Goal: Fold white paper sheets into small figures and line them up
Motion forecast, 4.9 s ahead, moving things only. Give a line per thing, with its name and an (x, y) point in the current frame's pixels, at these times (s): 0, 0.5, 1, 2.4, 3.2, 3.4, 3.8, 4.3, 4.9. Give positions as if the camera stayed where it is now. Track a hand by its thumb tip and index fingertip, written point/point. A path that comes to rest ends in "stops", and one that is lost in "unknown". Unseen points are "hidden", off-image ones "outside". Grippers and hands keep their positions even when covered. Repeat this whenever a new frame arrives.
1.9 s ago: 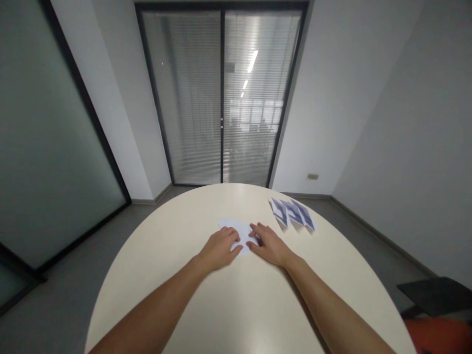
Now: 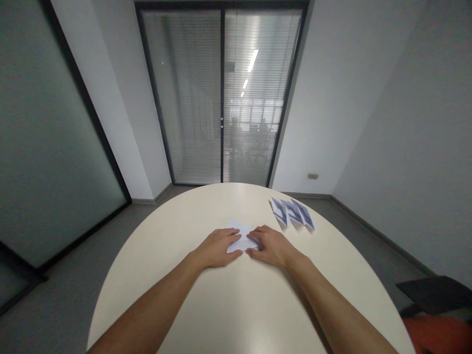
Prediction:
left hand: (242, 253)/(243, 237) (238, 240)/(241, 240) (233, 236)/(235, 236) (241, 248)/(248, 240) (250, 255)/(246, 234) (249, 254)/(243, 233) (248, 251)/(241, 230) (246, 247)/(237, 229) (240, 244)/(233, 226)
right hand: (249, 251)/(247, 239) (253, 242)/(254, 246) (257, 237)/(250, 234) (247, 241)/(243, 229) (245, 243)/(243, 228) (246, 241)/(251, 225) (243, 244)/(242, 228) (245, 241)/(249, 226) (245, 242)/(250, 225)

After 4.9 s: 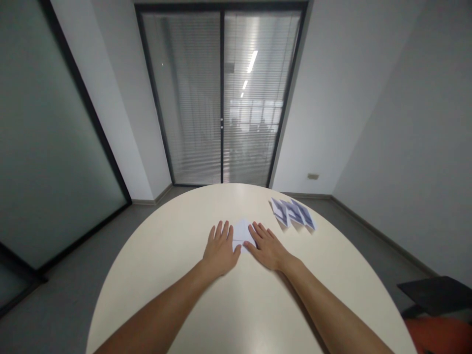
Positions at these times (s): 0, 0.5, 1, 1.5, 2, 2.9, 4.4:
left hand: (240, 245)/(233, 227) (240, 246)/(235, 230) (240, 247)/(242, 232) (240, 246)/(237, 231) (243, 249)/(245, 236) (242, 249)/(243, 239) (236, 242)/(237, 234)

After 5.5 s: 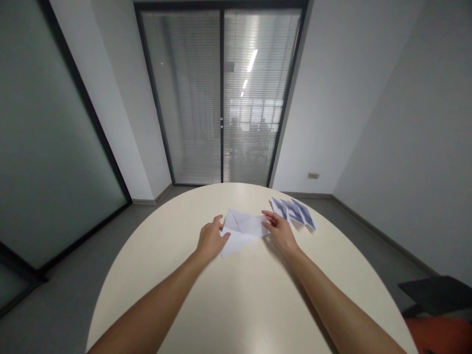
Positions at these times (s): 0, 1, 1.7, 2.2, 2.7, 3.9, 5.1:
left hand: (226, 233)/(222, 216) (230, 235)/(233, 233) (240, 246)/(248, 239) (248, 253)/(251, 241) (248, 252)/(250, 238) (224, 243)/(236, 240) (222, 229)/(224, 232)
right hand: (263, 221)/(262, 212) (262, 238)/(252, 235) (253, 237)/(249, 238) (254, 235)/(249, 236) (251, 238)/(248, 231) (251, 237)/(260, 223) (245, 244)/(248, 226)

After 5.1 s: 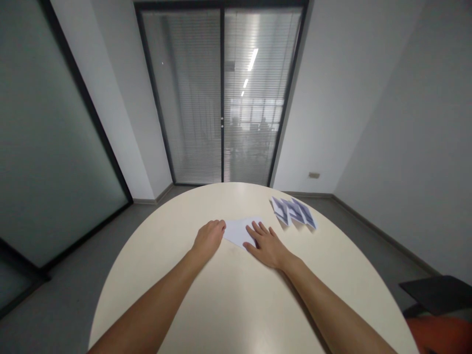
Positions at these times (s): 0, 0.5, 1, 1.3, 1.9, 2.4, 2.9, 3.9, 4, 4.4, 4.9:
white folded paper sheet: (241, 232) (240, 232) (238, 231) (239, 231) (240, 233) (244, 236) (242, 237) (241, 240) stops
left hand: (222, 230)/(224, 232) (236, 239)/(229, 228) (235, 240)/(229, 226) (236, 243)/(235, 228) (238, 243)/(235, 230) (231, 237)/(231, 232) (222, 230)/(225, 228) (220, 236)/(222, 227) (219, 237)/(223, 228) (218, 236)/(223, 222) (217, 236)/(221, 232)
right hand: (245, 244)/(247, 227) (243, 247)/(242, 230) (240, 255)/(237, 233) (241, 251)/(240, 229) (253, 239)/(243, 232) (263, 233)/(254, 227) (261, 233)/(255, 226) (259, 234)/(250, 228) (260, 235)/(250, 225) (263, 239)/(245, 234) (265, 238)/(250, 225)

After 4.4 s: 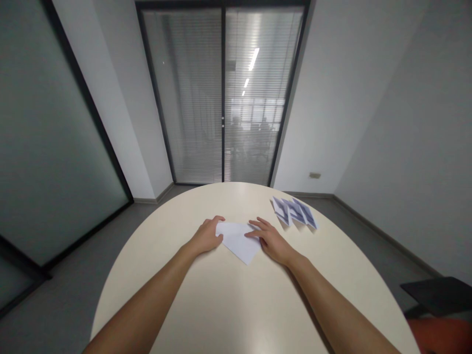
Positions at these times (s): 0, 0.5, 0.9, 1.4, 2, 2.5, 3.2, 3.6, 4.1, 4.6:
left hand: (219, 236)/(224, 221) (218, 235)/(222, 232) (219, 234)/(225, 232) (222, 236)/(230, 238) (223, 237)/(229, 240) (224, 235)/(228, 237) (240, 245)/(237, 229) (240, 247)/(236, 229) (230, 238)/(229, 226) (234, 237)/(232, 231)
right hand: (264, 238)/(246, 233) (266, 237)/(251, 225) (264, 235)/(254, 227) (264, 238)/(254, 236) (263, 238)/(259, 237) (258, 235)/(255, 237) (243, 247)/(243, 230) (242, 247)/(248, 227) (245, 250)/(248, 229) (248, 246)/(244, 249)

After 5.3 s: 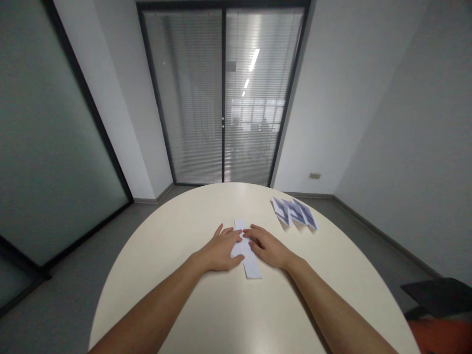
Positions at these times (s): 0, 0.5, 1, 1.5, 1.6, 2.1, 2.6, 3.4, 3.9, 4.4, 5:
white folded paper sheet: (246, 250) (252, 248) (244, 236) (247, 232) (246, 233) (243, 233) (243, 233) (243, 235) (242, 231) (239, 233) (238, 232)
left hand: (243, 258)/(245, 239) (261, 277)/(256, 262) (255, 264)/(254, 251) (246, 251)/(246, 236) (244, 251)/(247, 237) (240, 245)/(237, 232) (240, 244)/(238, 237) (235, 236)/(234, 239) (226, 233)/(236, 223) (227, 222)/(234, 218) (228, 222)/(232, 217)
right hand: (253, 243)/(241, 235) (255, 236)/(242, 233) (252, 233)/(246, 225) (254, 235)/(254, 229) (254, 239)/(250, 227) (253, 239)/(252, 234) (252, 238)/(253, 238) (255, 235)/(252, 233) (254, 229)/(251, 225) (253, 229)/(249, 224) (250, 235)/(242, 227)

